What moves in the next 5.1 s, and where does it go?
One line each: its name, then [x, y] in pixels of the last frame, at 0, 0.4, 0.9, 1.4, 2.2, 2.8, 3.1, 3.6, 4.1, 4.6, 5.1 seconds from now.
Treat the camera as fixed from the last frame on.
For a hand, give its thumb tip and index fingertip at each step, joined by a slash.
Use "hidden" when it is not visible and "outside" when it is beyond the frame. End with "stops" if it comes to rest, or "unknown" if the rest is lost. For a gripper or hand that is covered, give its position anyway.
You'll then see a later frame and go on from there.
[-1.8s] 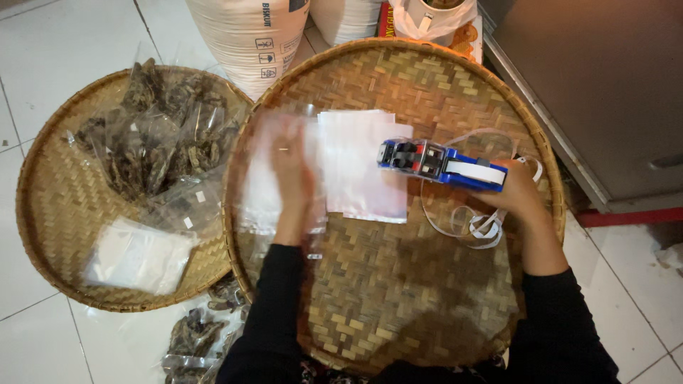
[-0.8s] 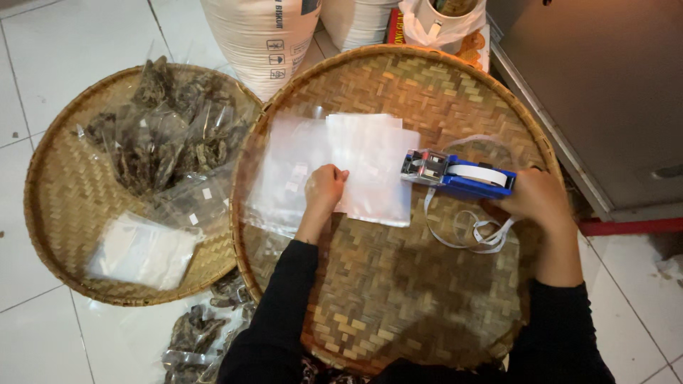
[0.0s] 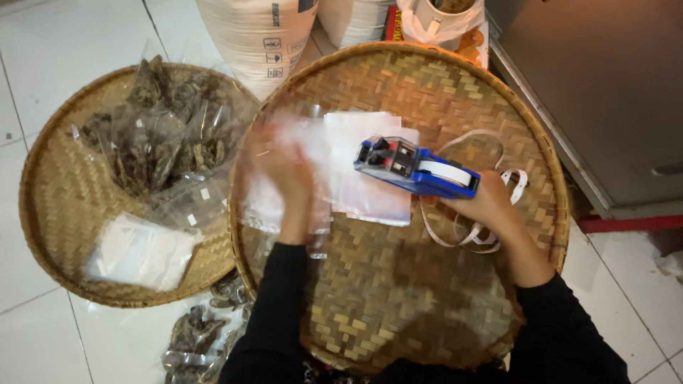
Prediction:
blue price label gun: [420, 171] [430, 180] [450, 173] [459, 184] [445, 172] [441, 182] [446, 179] [451, 174] [425, 171] [448, 177] [443, 169]
left hand: [299, 144]/[279, 124] [349, 174]/[337, 166] [330, 152]/[305, 135] [366, 184]/[339, 164] [262, 148]/[253, 138] [357, 184]/[334, 174] [345, 175]/[333, 180] [279, 153]/[275, 153] [358, 175]/[340, 156] [361, 178]/[337, 175] [345, 157]/[331, 167]
right hand: [434, 197]/[445, 180] [457, 209]/[470, 194] [469, 200]/[477, 179] [485, 213]/[498, 192] [464, 198]/[470, 174] [471, 209]/[479, 190] [475, 206]/[487, 192] [476, 203]/[486, 190] [450, 196]/[459, 182] [476, 203]/[488, 195] [471, 193]/[481, 186]

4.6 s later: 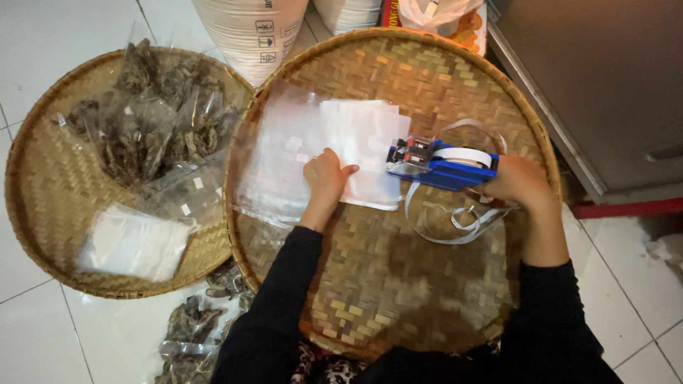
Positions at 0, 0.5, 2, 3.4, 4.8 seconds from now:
blue price label gun: [444, 165] [444, 161] [443, 167] [444, 169] [466, 168]
left hand: [357, 167]/[333, 164] [341, 145]/[327, 156] [333, 154]/[324, 160] [318, 187]/[326, 153] [306, 179]/[290, 138]
right hand: [472, 191]/[483, 182] [467, 181]/[477, 174] [462, 193]/[474, 184] [458, 197]/[462, 177] [295, 140]/[297, 145]

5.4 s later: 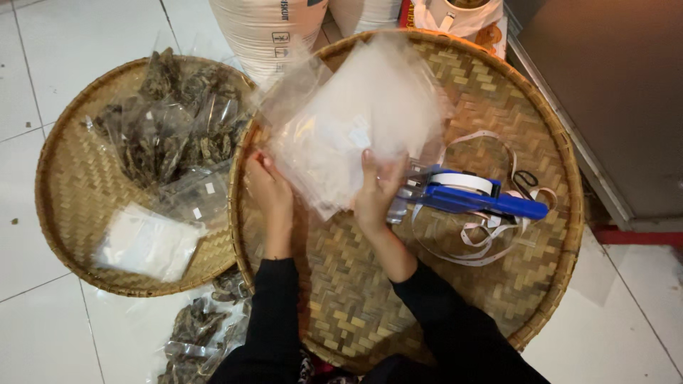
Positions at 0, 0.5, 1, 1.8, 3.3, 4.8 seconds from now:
stack of labelled clear plastic bags: [352, 126] [415, 111] [384, 123] [354, 136] [331, 175] [350, 98]
left hand: [265, 156]/[258, 149] [295, 167]/[269, 149] [294, 173]/[280, 142] [251, 158]/[266, 120] [278, 108]/[298, 86] [344, 130]/[346, 112]
right hand: [368, 156]/[396, 141] [428, 151]/[455, 147] [405, 143]/[439, 120] [388, 144]/[412, 108] [363, 152]/[369, 128] [421, 174]/[404, 132]

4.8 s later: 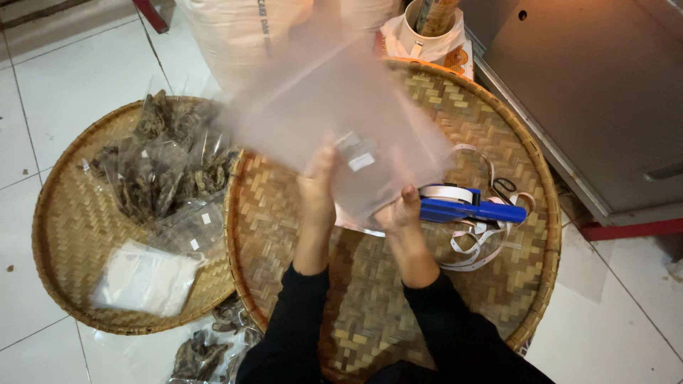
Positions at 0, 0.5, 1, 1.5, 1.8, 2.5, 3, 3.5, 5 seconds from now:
stack of labelled clear plastic bags: [336, 123] [333, 180] [330, 161] [292, 177] [295, 169] [321, 162] [334, 161] [349, 144] [314, 145]
left hand: [332, 152]/[333, 136] [248, 182]/[261, 115] [309, 188]/[323, 134] [178, 176]/[119, 156] [183, 162]/[130, 159] [212, 150]/[213, 140] [247, 142]/[224, 135] [334, 155]/[351, 138] [262, 147]/[223, 115]
right hand: [409, 188]/[389, 150] [376, 211]/[383, 153] [377, 193]/[386, 170] [351, 204]/[352, 186] [349, 199]/[349, 171] [370, 210]/[369, 172] [370, 194]/[382, 154] [475, 232]/[427, 160] [371, 183]/[368, 163]

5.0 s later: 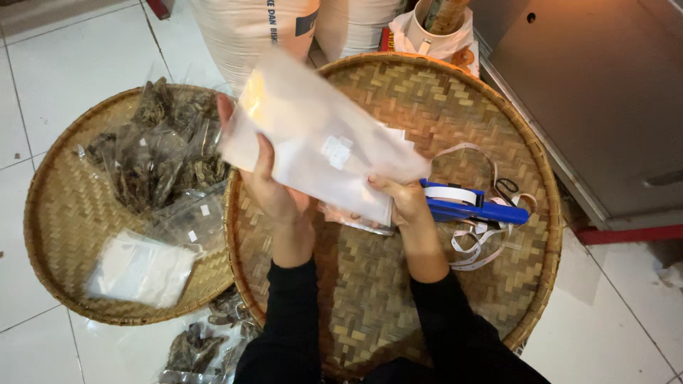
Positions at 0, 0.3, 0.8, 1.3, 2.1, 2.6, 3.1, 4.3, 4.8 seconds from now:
blue price label gun: [457, 203] [457, 203] [457, 203] [457, 203] [457, 203] [457, 203] [457, 203] [406, 194] [436, 174]
stack of labelled clear plastic bags: [320, 139] [307, 147] [323, 149] [333, 122] [135, 270] [138, 263] stops
left hand: [267, 139]/[228, 105] [237, 145]/[203, 122] [250, 150]/[234, 126] [319, 136]/[305, 121] [115, 268]/[62, 269] [231, 122]/[213, 108] [354, 185]/[321, 162] [339, 176]/[319, 172] [351, 177]/[341, 182]
right hand: [373, 180]/[370, 159] [366, 180]/[357, 166] [379, 198]/[372, 160] [365, 180]/[372, 150] [365, 162]/[366, 137] [423, 167]/[430, 147] [540, 152]/[540, 131] [438, 220]/[436, 204] [454, 207]/[457, 187]

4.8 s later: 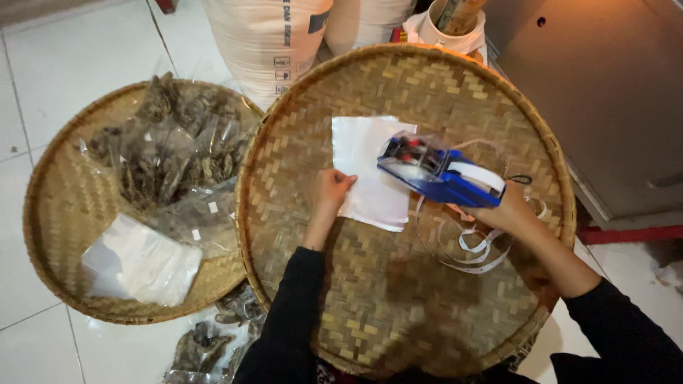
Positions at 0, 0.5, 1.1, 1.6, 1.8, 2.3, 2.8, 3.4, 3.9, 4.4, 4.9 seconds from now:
blue price label gun: [444, 174] [428, 177] [464, 191] [437, 181] [444, 190] [468, 194] [473, 184] [447, 177] [451, 190] [457, 198] [459, 196]
clear plastic bag: [369, 171] [369, 171] [305, 195] [298, 218] stops
clear plastic bag: hidden hidden hidden [369, 172] [369, 172] [369, 172] [371, 173] [293, 171] [299, 171] stops
left hand: [357, 176]/[346, 182] [363, 174]/[360, 187] [325, 153]/[321, 162] [372, 189]/[346, 166] [369, 189]/[337, 168] [352, 181]/[341, 180] [351, 169]/[344, 170] [318, 159]/[301, 147] [362, 184]/[338, 172] [363, 189]/[342, 187] [348, 168]/[346, 168]
right hand: [461, 207]/[463, 188] [457, 204]/[459, 185] [491, 220]/[498, 203] [466, 209]/[467, 194] [473, 214]/[477, 198] [489, 227]/[494, 199] [494, 219]/[499, 195] [465, 208]/[470, 173] [472, 219]/[483, 198] [483, 227]/[495, 218] [486, 227]/[502, 220]

